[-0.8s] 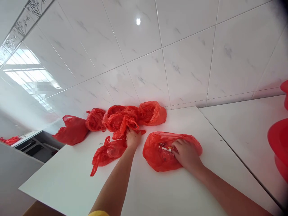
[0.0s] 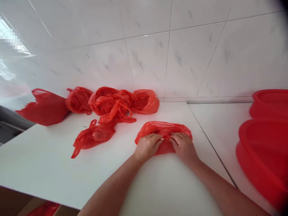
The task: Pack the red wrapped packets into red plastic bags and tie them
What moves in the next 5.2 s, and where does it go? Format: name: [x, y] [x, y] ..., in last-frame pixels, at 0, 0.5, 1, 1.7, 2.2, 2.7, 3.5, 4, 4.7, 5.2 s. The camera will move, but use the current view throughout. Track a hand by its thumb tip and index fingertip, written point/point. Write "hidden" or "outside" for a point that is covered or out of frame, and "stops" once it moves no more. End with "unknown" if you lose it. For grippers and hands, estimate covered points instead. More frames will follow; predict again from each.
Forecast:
red packet with black emblem: hidden hidden hidden [158, 146] [162, 139] [165, 133] stops
left hand: [161, 140]/[164, 138] [162, 143]/[165, 140] [151, 134]/[153, 134] [154, 137]/[154, 135] [155, 140]/[157, 140] [153, 138]/[156, 135] [154, 138]/[155, 129] [154, 138]/[156, 134] [153, 140]/[154, 134] [152, 139]/[153, 136]
right hand: [172, 138]/[170, 140] [165, 140]/[165, 143] [173, 138]/[169, 136] [161, 152]/[162, 147] [176, 142]/[176, 142] [177, 136]/[174, 133] [177, 132]/[173, 130] [176, 132]/[177, 139] [175, 132]/[177, 139] [178, 132]/[176, 131]

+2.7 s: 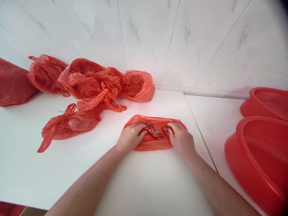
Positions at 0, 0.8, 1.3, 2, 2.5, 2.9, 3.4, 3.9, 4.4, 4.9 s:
left hand: [144, 130]/[147, 128] [145, 130]/[147, 120] [145, 131]/[147, 125] [144, 132]/[145, 125] [143, 131]/[144, 128] stops
right hand: [171, 129]/[167, 125] [172, 126]/[168, 123] [171, 126]/[170, 133] [170, 126]/[170, 133] [172, 125]/[170, 124] [168, 129]/[166, 125] [168, 129]/[164, 125] [170, 127]/[171, 124] [171, 127]/[172, 125] [171, 127]/[172, 127]

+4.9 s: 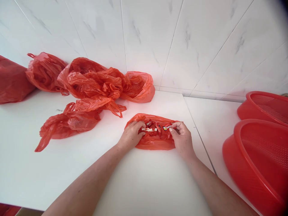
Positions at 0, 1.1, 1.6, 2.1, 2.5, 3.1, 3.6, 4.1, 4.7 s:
red packet with white lettering: [149, 129] [149, 129] [150, 130] [151, 131] [153, 133] [153, 134] [151, 129] [148, 128] [146, 128]
left hand: [143, 133]/[144, 130] [143, 133]/[145, 129] [143, 133]/[145, 129] [141, 130]/[145, 133] [145, 131]/[148, 136] [150, 137]/[154, 134] [144, 130]/[144, 129] [144, 130]/[145, 124] [138, 128]/[135, 117]
right hand: [171, 128]/[172, 128] [170, 129]/[170, 130] [169, 130]/[168, 130] [166, 132]/[161, 130] [158, 136]/[157, 128] [158, 137]/[157, 137] [161, 134]/[158, 135] [162, 135]/[161, 139] [173, 133]/[177, 130]

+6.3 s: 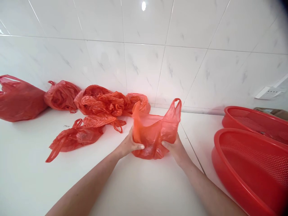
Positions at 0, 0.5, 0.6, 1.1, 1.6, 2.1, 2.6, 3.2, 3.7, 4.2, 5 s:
red plastic bag with packets: [154, 136] [155, 136] [154, 137] [156, 143] [153, 141] [154, 145] [154, 144] [157, 149] [154, 138] [155, 131] [155, 135]
left hand: [145, 146]/[146, 129] [141, 128]/[141, 126] [141, 129]/[142, 127] [144, 131]/[145, 132] [139, 128]/[143, 127] [141, 128]/[143, 131] [140, 128]/[142, 129] [148, 131]/[145, 128] [151, 122]/[151, 120] [147, 115]/[152, 117] [151, 119]/[151, 118]

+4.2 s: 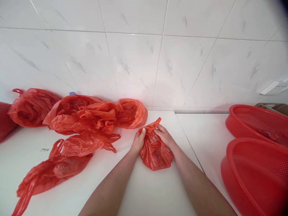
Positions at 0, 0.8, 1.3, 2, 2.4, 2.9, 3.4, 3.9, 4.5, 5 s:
red plastic bag with packets: [156, 151] [156, 154] [157, 151] [160, 141] [156, 148] [106, 190] [68, 186] outside hidden hidden
tied red plastic bag: [54, 171] [54, 171] [54, 171] [54, 171] [54, 171] [54, 171] [54, 171] outside hidden hidden
left hand: [145, 129]/[150, 129] [150, 134]/[150, 131] [146, 134]/[145, 133] [159, 147]/[155, 133] [154, 151]/[157, 148] [100, 191]/[99, 195] [63, 183]/[48, 159] outside unknown
right hand: [154, 129]/[151, 127] [156, 137]/[154, 133] [161, 129]/[156, 127] [163, 129]/[162, 127] [156, 133]/[155, 127] [157, 133]/[155, 130] stops

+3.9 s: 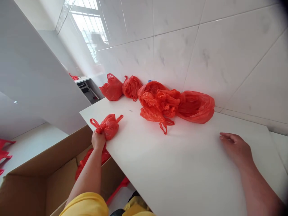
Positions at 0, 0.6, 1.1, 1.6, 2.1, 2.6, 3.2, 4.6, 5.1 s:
empty red plastic bag: [154, 116] [154, 116] [154, 116] [156, 115] [205, 149] [208, 141] [229, 154] [222, 155] [229, 165]

